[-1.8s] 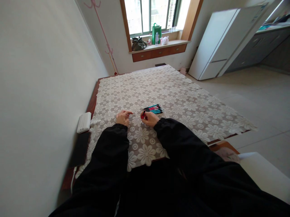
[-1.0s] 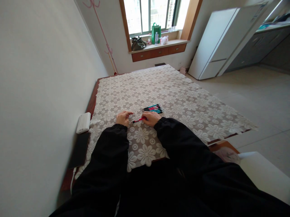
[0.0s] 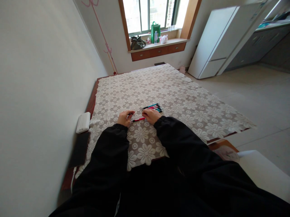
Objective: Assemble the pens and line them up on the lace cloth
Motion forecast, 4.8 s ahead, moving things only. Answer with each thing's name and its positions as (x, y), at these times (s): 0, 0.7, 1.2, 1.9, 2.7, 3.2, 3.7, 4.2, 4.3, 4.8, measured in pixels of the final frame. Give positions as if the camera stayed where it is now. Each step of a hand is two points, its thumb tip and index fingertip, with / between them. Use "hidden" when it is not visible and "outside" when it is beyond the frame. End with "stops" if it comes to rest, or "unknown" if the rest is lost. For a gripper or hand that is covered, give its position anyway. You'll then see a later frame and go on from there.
red pen barrel with black clicker: (139, 120) (139, 120) (139, 120) (139, 120) (139, 118) (139, 114) (139, 114) (139, 114) (137, 115) (136, 117)
left hand: (131, 115)/(135, 113) (131, 116)/(134, 113) (131, 114)/(132, 114) (126, 119)/(130, 117) (131, 118)/(130, 118) (130, 118)/(131, 117) (130, 116)/(131, 116) (133, 115)/(133, 114) (132, 114)/(132, 114) (131, 113)/(131, 113)
right hand: (142, 115)/(142, 115) (144, 113)/(144, 114) (144, 114)/(143, 114) (143, 115)/(143, 116) (142, 117)/(141, 117) (144, 113)/(142, 113) (144, 114)/(142, 113) (142, 116)/(140, 115) (140, 118)/(139, 117) (141, 122)/(140, 122)

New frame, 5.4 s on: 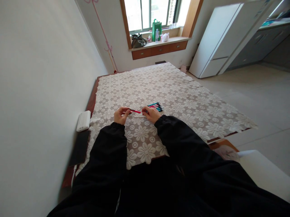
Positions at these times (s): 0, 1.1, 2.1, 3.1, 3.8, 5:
red pen barrel with black clicker: (135, 112) (137, 111) (138, 111) (128, 108) (129, 110) (138, 116)
thin ink refill: (139, 117) (139, 117) (139, 117) (139, 117) (139, 117) (145, 107)
left hand: (130, 110)/(129, 110) (132, 112)/(131, 111) (133, 113)/(133, 111) (128, 110)/(129, 107) (131, 111)/(132, 111) (141, 118)/(142, 115)
right hand: (143, 113)/(142, 113) (144, 111)/(143, 111) (141, 111)/(142, 110) (149, 105)/(146, 105) (144, 117)/(143, 118) (145, 107)/(147, 106)

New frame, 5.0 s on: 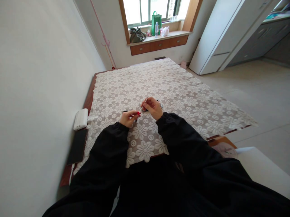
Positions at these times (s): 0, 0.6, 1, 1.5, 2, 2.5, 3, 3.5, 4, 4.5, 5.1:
thin ink refill: (144, 104) (140, 107) stops
right hand: (144, 104)/(146, 104) (138, 112)/(139, 111) stops

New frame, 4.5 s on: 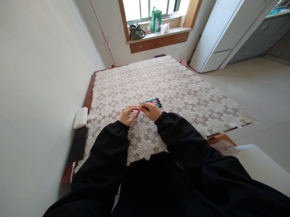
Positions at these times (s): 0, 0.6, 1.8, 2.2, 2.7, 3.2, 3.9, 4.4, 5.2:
red pen barrel with black clicker: (138, 113) (138, 113) (138, 112) (138, 111) (138, 112) (139, 111) (136, 110) (134, 109) (130, 107)
thin ink refill: (140, 107) (140, 107) (140, 107) (140, 106) (140, 107) (140, 106) (139, 107) (135, 104) (126, 100)
left hand: (138, 113)/(139, 110) (141, 114)/(141, 113) (140, 114)/(139, 112) (139, 113)/(139, 111) (139, 112)/(138, 111) (140, 114)/(139, 111) (139, 113)/(136, 106) (136, 110)/(131, 104) (130, 107)/(127, 102)
right hand: (139, 109)/(140, 110) (139, 109)/(140, 111) (139, 109)/(139, 110) (138, 109)/(139, 110) (139, 109)/(139, 110) (139, 109)/(139, 111) (138, 110)/(137, 113) (137, 114)/(135, 105) (136, 118)/(134, 117)

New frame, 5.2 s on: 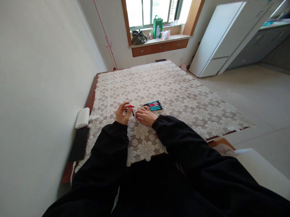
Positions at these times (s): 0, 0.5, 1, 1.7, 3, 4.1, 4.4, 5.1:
thin ink refill: (128, 102) (128, 102) (129, 103) (130, 105) (141, 107) (139, 107) (139, 108) (138, 111)
left hand: (132, 109)/(129, 104) (131, 108)/(129, 105) (133, 109)/(131, 106) (133, 110)/(132, 107) (135, 112)/(136, 110) stops
right hand: (137, 120)/(135, 118) (139, 117)/(137, 117) (140, 116)/(140, 117) (141, 115)/(140, 116) (144, 105)/(144, 104) (142, 106)/(142, 106) (142, 107)/(142, 107) (138, 112)/(140, 111)

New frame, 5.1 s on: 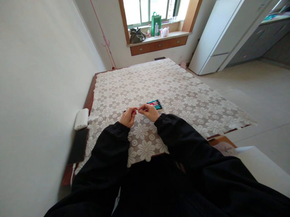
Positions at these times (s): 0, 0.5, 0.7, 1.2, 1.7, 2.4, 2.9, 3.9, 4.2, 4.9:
red pen barrel with black clicker: (135, 113) (130, 110) (120, 107) (119, 107) (128, 109) (130, 111) stops
black pen grip section: (125, 112) (125, 112) (125, 112) (126, 112) (139, 104) (139, 103) (135, 108) stops
left hand: (135, 113)/(138, 109) (131, 109)/(131, 109) (121, 105)/(120, 105) (120, 105)/(120, 106) (128, 109)/(128, 109) (130, 110)/(131, 111) (132, 111)/(132, 112) (132, 113)/(135, 107) stops
right hand: (138, 111)/(139, 111) (136, 114)/(137, 112) (137, 117)/(134, 114) (127, 113)/(128, 110) (141, 104)/(141, 99) (141, 105)/(145, 102) (138, 108)/(138, 107) stops

